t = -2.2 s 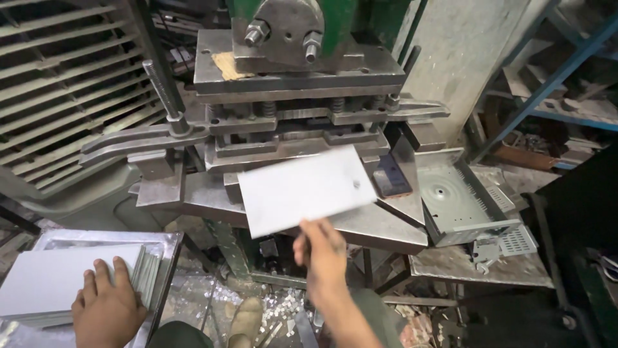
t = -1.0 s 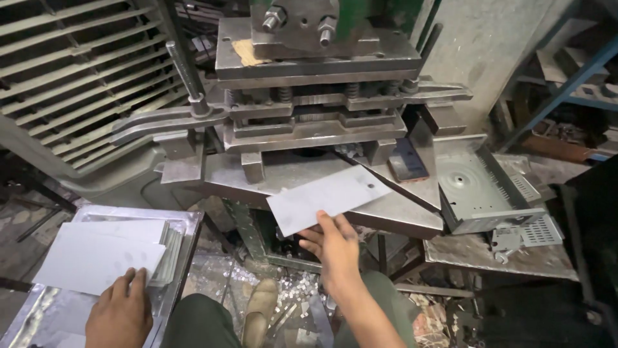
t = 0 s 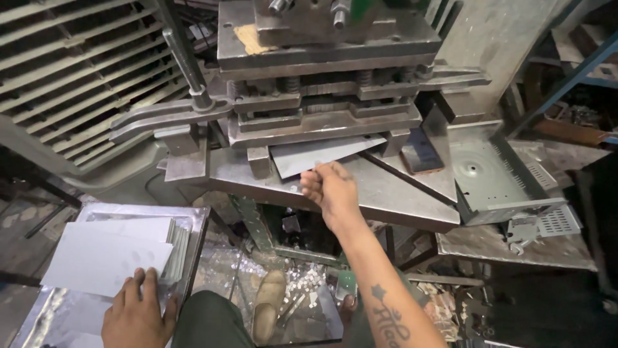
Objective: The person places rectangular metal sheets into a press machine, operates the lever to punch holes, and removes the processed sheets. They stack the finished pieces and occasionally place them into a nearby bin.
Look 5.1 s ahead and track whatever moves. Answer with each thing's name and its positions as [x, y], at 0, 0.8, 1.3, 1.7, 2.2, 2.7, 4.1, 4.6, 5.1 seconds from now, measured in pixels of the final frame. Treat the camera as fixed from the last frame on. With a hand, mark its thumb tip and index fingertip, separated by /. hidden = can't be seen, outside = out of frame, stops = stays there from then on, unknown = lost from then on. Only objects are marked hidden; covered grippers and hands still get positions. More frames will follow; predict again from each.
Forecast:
gray rectangular metal sheet: [323, 155] [340, 184] [328, 212] [332, 177] [331, 179] [332, 179] [316, 179] stops
gray rectangular metal sheet: hidden hidden hidden hidden hidden hidden [323, 125] [316, 102] [324, 103]
smudged gray metal sheet: [108, 261] [104, 259] [103, 258] [105, 264] [99, 260] hidden [79, 278] stops
left hand: [172, 301]/[149, 272] [174, 299]/[149, 270] [173, 299]/[148, 270] [161, 287]/[142, 271] [121, 298]/[116, 262] unknown
right hand: [319, 165]/[316, 169] [328, 203]/[325, 206] [330, 234]/[325, 243] [315, 201]/[310, 204] [326, 201]/[315, 207] [327, 204]/[315, 218] [325, 142]/[317, 148] [317, 110]/[312, 110] [337, 106]/[329, 111]

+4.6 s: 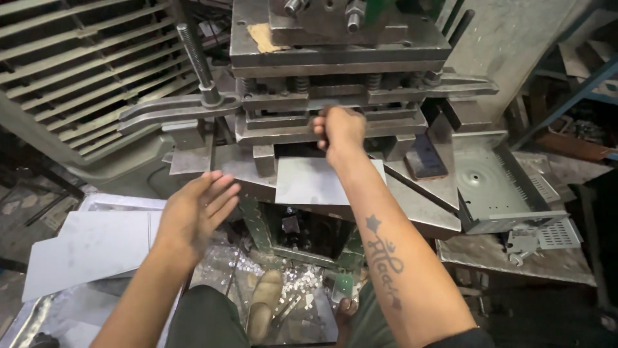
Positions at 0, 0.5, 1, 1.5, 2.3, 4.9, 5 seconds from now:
gray rectangular metal sheet: [326, 104] [334, 105] [343, 104] [347, 111] [343, 184] hidden hidden
gray rectangular metal sheet: hidden hidden [125, 233] [122, 233] hidden [350, 184] [350, 185]
gray rectangular metal sheet: hidden hidden hidden hidden hidden [177, 168] [241, 167]
left hand: [205, 173]/[217, 172] [167, 228]/[135, 230] [162, 272]/[150, 243] [160, 275]/[148, 247] unknown
right hand: [327, 113]/[323, 112] [347, 109]/[339, 114] [348, 107]/[339, 111] [345, 124]/[339, 126] [338, 204]/[328, 212] [349, 205]/[345, 213] [346, 210]/[341, 218]

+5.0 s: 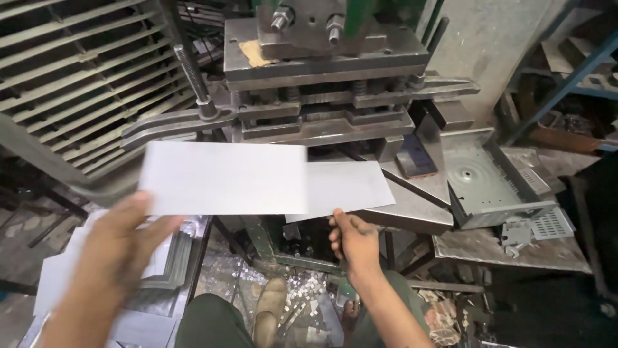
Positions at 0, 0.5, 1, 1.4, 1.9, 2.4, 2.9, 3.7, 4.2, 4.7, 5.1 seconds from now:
gray rectangular metal sheet: [338, 189] [321, 193] [321, 193] [321, 193] [321, 193] [321, 193] hidden hidden hidden hidden hidden
gray rectangular metal sheet: [224, 179] [314, 123] [324, 110] [324, 110] [323, 115] [330, 150] [322, 192] stops
smudged gray metal sheet: [68, 276] [68, 276] [68, 276] [98, 272] [112, 264] [75, 241] [293, 163] [314, 119] [304, 118] [324, 109] [324, 111]
left hand: [140, 199]/[149, 200] [252, 135]/[264, 143] [195, 185]/[206, 183] [164, 230]/[136, 241] [166, 292]/[163, 261] [52, 264]/[52, 258] [227, 179]/[232, 169] [196, 209]/[207, 201] [204, 207]/[218, 198] [203, 211]/[215, 202] [186, 211]/[194, 202]
right hand: [336, 214]/[331, 223] [316, 134]/[312, 137] [330, 115]/[326, 115] [336, 115]/[326, 118] [334, 114]/[323, 117] [333, 177]/[328, 178] [323, 200]/[318, 197] [323, 133]/[316, 134] [315, 126]/[309, 128] [315, 119]/[309, 117] [333, 120]/[326, 118]

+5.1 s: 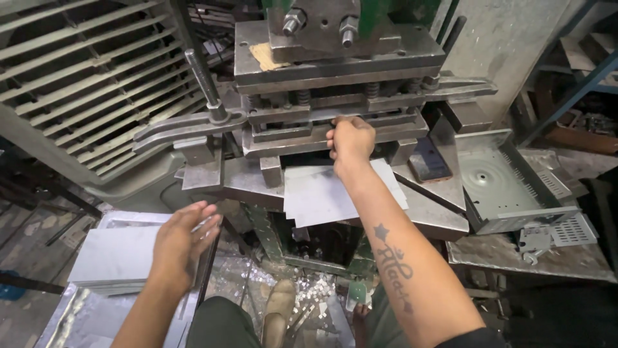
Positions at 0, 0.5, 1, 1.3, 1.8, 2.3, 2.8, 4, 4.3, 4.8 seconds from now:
smudged gray metal sheet: [333, 114] [334, 110] [325, 151] [317, 184] [326, 193] [326, 193] [326, 193] [326, 193] hidden hidden
gray rectangular metal sheet: [121, 254] [121, 254] [99, 256] [98, 256] [218, 184] [311, 121] [331, 108] [334, 113] [354, 178] [332, 192]
gray rectangular metal sheet: hidden hidden hidden hidden [105, 255] [105, 255] [105, 255] [129, 258] [121, 232] [269, 175]
left hand: [194, 213]/[202, 204] [192, 281]/[160, 263] [168, 237]/[122, 239] [184, 270]/[168, 244] [180, 187]/[198, 183] [262, 141]/[280, 146] [173, 183]/[182, 180] [193, 268]/[168, 252] [136, 263]/[129, 229] [191, 193]/[201, 190]
right hand: [341, 121]/[334, 119] [340, 115]/[331, 118] [353, 171]/[354, 181] [351, 199]/[343, 208] [323, 216]/[318, 211] [321, 126]/[318, 129] [334, 115]/[334, 116] [340, 119]/[335, 120] [356, 202]/[353, 207] [327, 215]/[323, 202]

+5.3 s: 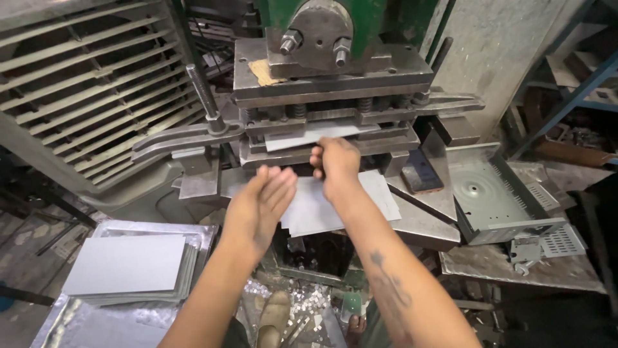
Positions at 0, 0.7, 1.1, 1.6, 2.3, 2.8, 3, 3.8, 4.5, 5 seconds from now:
gray rectangular metal sheet: [321, 134] [333, 128] [331, 129] [350, 194] [331, 202] stops
gray rectangular metal sheet: [126, 264] [126, 264] [126, 264] [128, 263] [69, 240] [110, 265] [100, 277] [10, 209] [261, 204] [315, 135]
left hand: [260, 167]/[275, 170] [177, 232]/[165, 236] [178, 293]/[168, 266] [158, 244]/[124, 242] [52, 240]/[47, 239] [73, 266]/[8, 269] [191, 264]/[149, 254] outside [189, 219]/[198, 212] [266, 175]/[268, 172]
right hand: [320, 142]/[319, 143] [339, 134]/[330, 137] [338, 132]/[331, 134] [357, 218]/[351, 224] [343, 264]/[334, 281] [340, 280]/[333, 297] [340, 286]/[333, 303] [337, 290]/[330, 307] [302, 265]/[299, 248] [327, 139]/[323, 142]

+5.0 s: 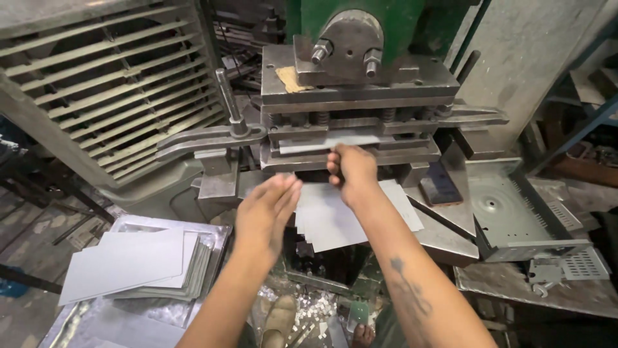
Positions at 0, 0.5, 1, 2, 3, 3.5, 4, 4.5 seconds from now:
gray rectangular metal sheet: [328, 143] [336, 138] [341, 142] [339, 144] [338, 215] stops
gray rectangular metal sheet: [124, 266] [124, 266] [108, 263] [127, 278] [339, 150] [345, 128] stops
left hand: [279, 180]/[280, 177] [166, 228]/[169, 222] [194, 279]/[160, 255] [195, 305]/[172, 276] [282, 177]/[286, 174] [255, 218]/[267, 217] [194, 265]/[206, 260] [162, 229]/[161, 227]
right hand: [339, 147]/[335, 149] [350, 142]/[342, 147] [353, 142]/[341, 149] [351, 145]/[343, 145] [340, 194]/[333, 196] [327, 143]/[324, 151] [332, 145]/[328, 146] [348, 141]/[339, 147]

